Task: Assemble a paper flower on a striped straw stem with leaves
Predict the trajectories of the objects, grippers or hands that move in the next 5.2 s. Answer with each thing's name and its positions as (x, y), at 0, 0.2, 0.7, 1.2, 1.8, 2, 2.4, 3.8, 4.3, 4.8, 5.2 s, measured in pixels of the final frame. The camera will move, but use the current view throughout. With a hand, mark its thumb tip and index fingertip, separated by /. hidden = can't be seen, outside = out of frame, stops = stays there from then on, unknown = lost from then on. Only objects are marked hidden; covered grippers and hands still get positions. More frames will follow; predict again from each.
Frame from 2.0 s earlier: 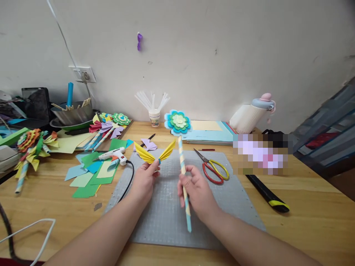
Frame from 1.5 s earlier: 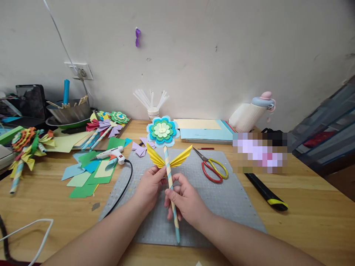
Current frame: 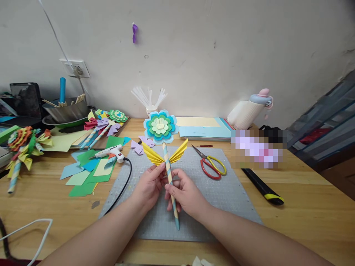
yellow pleated paper leaves: (166, 162) (166, 162) (159, 160) (166, 164) (173, 174) (178, 179) (172, 171) (175, 175) (176, 176) (173, 171) (174, 172)
blue paper flower on striped stem: (168, 169) (168, 169) (188, 153) (181, 168) stops
left hand: (165, 163)/(168, 169) (164, 162)/(169, 168) (156, 160)/(159, 159) (161, 163)/(163, 164) (177, 174)/(174, 177) (182, 179)/(180, 179) (175, 172)/(175, 171) (176, 177)/(177, 173) (177, 179)/(177, 178) (174, 171)/(173, 173) (175, 172)/(174, 174)
right hand: (164, 184)/(169, 180) (164, 184)/(168, 180) (181, 165)/(183, 167) (187, 159)/(191, 168) (186, 159)/(187, 162) (183, 161)/(184, 163) (180, 168)/(182, 163) (180, 174)/(180, 176) (178, 176)/(180, 178) (180, 170)/(180, 160) (179, 167)/(179, 167)

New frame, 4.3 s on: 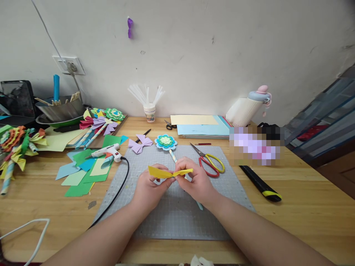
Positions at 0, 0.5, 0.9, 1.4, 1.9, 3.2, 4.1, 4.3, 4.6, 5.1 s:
yellow pleated paper leaves: (173, 174) (170, 170) (171, 171) (173, 173) (171, 173) (165, 169) (167, 170) stops
left hand: (175, 178)/(175, 177) (172, 170)/(171, 172) (172, 171)/(171, 173) (177, 177)/(175, 174) (172, 172)/(172, 174) (166, 169)/(166, 174) (167, 169)/(167, 172) stops
right hand: (175, 175)/(177, 177) (178, 168)/(178, 158) (176, 166)/(176, 166) (176, 173)/(175, 172) (180, 164)/(177, 165) (186, 161)/(185, 154) (187, 154)/(188, 160) (192, 150)/(193, 154) (177, 164)/(176, 162) (172, 170)/(174, 171)

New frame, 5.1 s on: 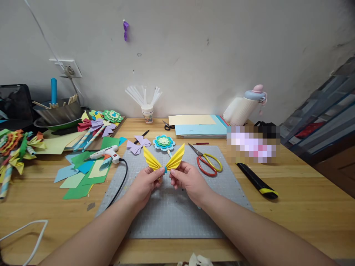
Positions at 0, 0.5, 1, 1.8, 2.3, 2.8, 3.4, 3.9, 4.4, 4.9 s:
yellow pleated paper leaves: (165, 168) (167, 169) (166, 168) (166, 170) (169, 174) (171, 177) (169, 173) (168, 172) (167, 171) (168, 169)
left hand: (164, 167)/(166, 170) (166, 168)/(168, 172) (164, 167)/(166, 169) (165, 168)/(166, 171) (171, 173)/(170, 174) (175, 179)/(174, 176) (170, 173)/(170, 171) (171, 172)/(169, 169) (166, 170)/(167, 173) (165, 169)/(167, 170)
right hand: (169, 170)/(172, 171) (170, 169)/(174, 171) (171, 171)/(173, 173) (174, 166)/(174, 166) (173, 166)/(175, 164) (171, 167)/(173, 165) (176, 168)/(175, 165) (173, 171)/(174, 166) (170, 169)/(171, 170) (171, 168)/(173, 170)

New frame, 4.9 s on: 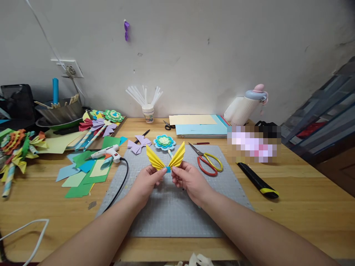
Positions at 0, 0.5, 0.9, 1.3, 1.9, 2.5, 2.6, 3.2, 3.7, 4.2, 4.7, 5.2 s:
yellow pleated paper leaves: (168, 168) (167, 169) (167, 171) (150, 159) (161, 164) (154, 158) stops
blue paper flower on striped stem: (177, 166) (177, 166) (177, 166) (175, 166) (168, 161) (158, 169) (158, 169) (159, 167) (159, 166) (158, 167) (158, 167) (159, 162)
left hand: (166, 168)/(167, 169) (166, 168)/(167, 168) (165, 167)/(165, 166) (149, 158)/(149, 156) (160, 164)/(161, 163) (155, 160)/(157, 159) (154, 159)/(156, 158) stops
right hand: (171, 167)/(174, 170) (173, 165)/(174, 164) (185, 151)/(184, 159) (178, 172)/(179, 173) (158, 187)/(160, 180) (156, 197)/(162, 191) (155, 197)/(160, 191) (159, 184)/(159, 190) (159, 184)/(158, 190) (159, 186)/(158, 191) (159, 185)/(158, 190) (161, 181)/(161, 186)

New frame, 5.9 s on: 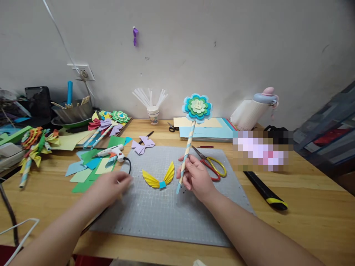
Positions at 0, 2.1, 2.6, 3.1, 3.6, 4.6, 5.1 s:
blue paper flower on striped stem: (189, 146) (184, 154) (184, 159) stops
white hot glue gun: (113, 151) (125, 186) (128, 187) (131, 189) (135, 190) (139, 187) (138, 188)
left hand: (135, 179)/(132, 181) (127, 202)/(120, 191) unknown
right hand: (185, 158)/(181, 161) (183, 166)/(183, 164) (188, 169)/(190, 165) (185, 166)/(189, 166) (181, 168)/(179, 170) (184, 164)/(182, 167) (184, 164)/(182, 167)

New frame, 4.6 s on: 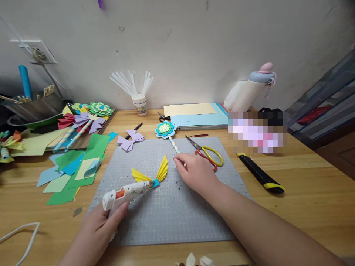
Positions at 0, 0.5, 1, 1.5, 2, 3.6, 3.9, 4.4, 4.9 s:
white hot glue gun: (124, 194) (123, 195) (123, 195) (123, 195) (125, 201) (73, 185) (70, 195) stops
left hand: (128, 203)/(119, 221) (129, 204)/(119, 222) (128, 204)/(118, 226) (129, 204)/(117, 230) (129, 211)/(131, 206) (84, 192)/(73, 195) (121, 190)/(123, 172) (145, 174)/(144, 172) (144, 170)/(147, 174)
right hand: (177, 159)/(175, 163) (177, 159)/(175, 163) (177, 159)/(175, 163) (177, 159)/(175, 163) (177, 160)/(175, 164) (183, 166)/(188, 166) (184, 166)/(187, 163) (180, 162)/(182, 164) (169, 161)/(169, 164)

